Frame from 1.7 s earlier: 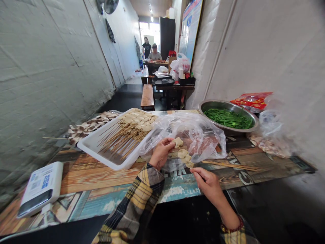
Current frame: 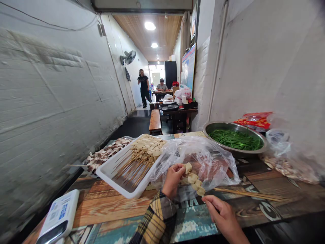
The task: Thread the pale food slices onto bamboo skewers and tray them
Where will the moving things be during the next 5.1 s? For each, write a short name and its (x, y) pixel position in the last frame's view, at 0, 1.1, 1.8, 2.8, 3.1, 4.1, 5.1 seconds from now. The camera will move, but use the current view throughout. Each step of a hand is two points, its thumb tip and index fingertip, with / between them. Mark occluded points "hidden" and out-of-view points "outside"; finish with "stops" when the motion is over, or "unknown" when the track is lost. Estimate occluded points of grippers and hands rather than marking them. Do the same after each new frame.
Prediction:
bamboo skewer with pale slices: (196, 184) (197, 183) (197, 183) (201, 176) (199, 175) (200, 176) (199, 178)
pale round food slice: (188, 167) (189, 167) (189, 167) (193, 164) (193, 163) (194, 163) (191, 164)
left hand: (187, 167)/(186, 169) (189, 168)/(188, 171) (192, 168)/(196, 169) (197, 172)/(197, 174) (199, 173)/(200, 178) (202, 176)/(200, 183) (196, 169)/(196, 175)
right hand: (205, 201)/(201, 203) (206, 199)/(202, 203) (206, 200)/(201, 200) (208, 194)/(203, 197) (206, 193)/(201, 194) (206, 194)/(203, 198) (206, 196)/(202, 200)

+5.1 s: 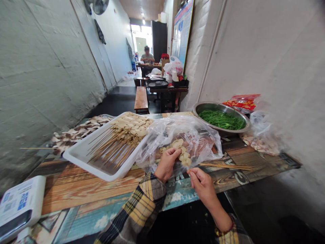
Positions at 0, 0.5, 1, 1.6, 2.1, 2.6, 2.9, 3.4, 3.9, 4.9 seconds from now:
bamboo skewer with pale slices: (185, 157) (181, 159) (181, 159) (200, 151) (198, 152) (197, 152) stops
pale round food slice: (178, 144) (176, 146) (177, 147) (198, 139) (196, 140) (194, 140) (195, 140) (193, 141) stops
left hand: (183, 149)/(182, 154) (175, 145)/(175, 150) (177, 146)/(177, 151) (169, 142)/(169, 143) (165, 147)/(169, 146) unknown
right hand: (190, 172)/(187, 175) (189, 174)/(186, 177) (189, 174)/(186, 177) (202, 169)/(198, 168) (200, 169)/(196, 170) stops

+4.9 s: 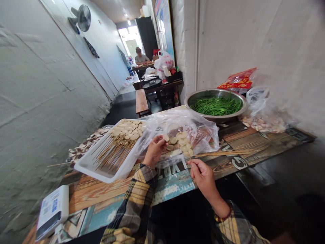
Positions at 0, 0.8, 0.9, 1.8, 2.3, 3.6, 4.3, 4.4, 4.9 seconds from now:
bamboo skewer with pale slices: (185, 146) (176, 153) (175, 153) (174, 153) stops
pale round food slice: (181, 136) (170, 144) (169, 145) (169, 145) hidden hidden hidden hidden hidden
pale round food slice: (166, 138) (161, 140) (161, 140) (160, 139) (162, 140) (161, 143) (163, 142) stops
left hand: (167, 140)/(165, 138) (162, 142)/(160, 141) (162, 141)/(160, 140) (161, 140)/(159, 140) (164, 140)/(162, 141) (161, 142)/(163, 144) (163, 142)/(164, 146) (163, 142)/(164, 146) (163, 141)/(166, 142)
right hand: (192, 163)/(188, 164) (186, 169)/(183, 172) stops

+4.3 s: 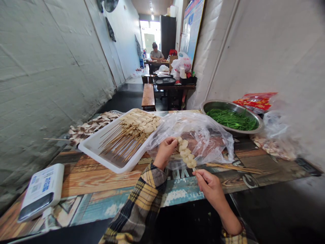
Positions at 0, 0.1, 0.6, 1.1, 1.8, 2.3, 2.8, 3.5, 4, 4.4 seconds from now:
left hand: (180, 141)/(179, 145) (180, 141)/(179, 145) (181, 140)/(183, 141) (179, 140)/(180, 139) (179, 139)/(181, 139) (182, 141)/(183, 137) (183, 140)/(185, 142) (180, 138)/(181, 143) (178, 136)/(183, 142) (186, 143)/(186, 145)

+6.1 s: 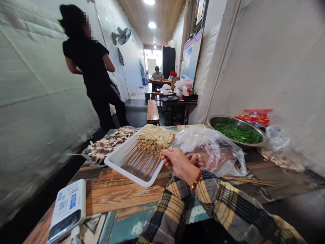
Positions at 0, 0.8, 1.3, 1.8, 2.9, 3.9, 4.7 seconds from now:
bare bamboo skewer: hidden hidden (251, 178) (249, 176) (260, 172) (259, 164) (226, 186)
right hand: (161, 149)/(161, 158) (227, 166)/(223, 168) (240, 178)/(234, 173) (236, 172)/(230, 172) (242, 169)/(236, 168) (247, 153)/(240, 149) (209, 157)/(205, 159)

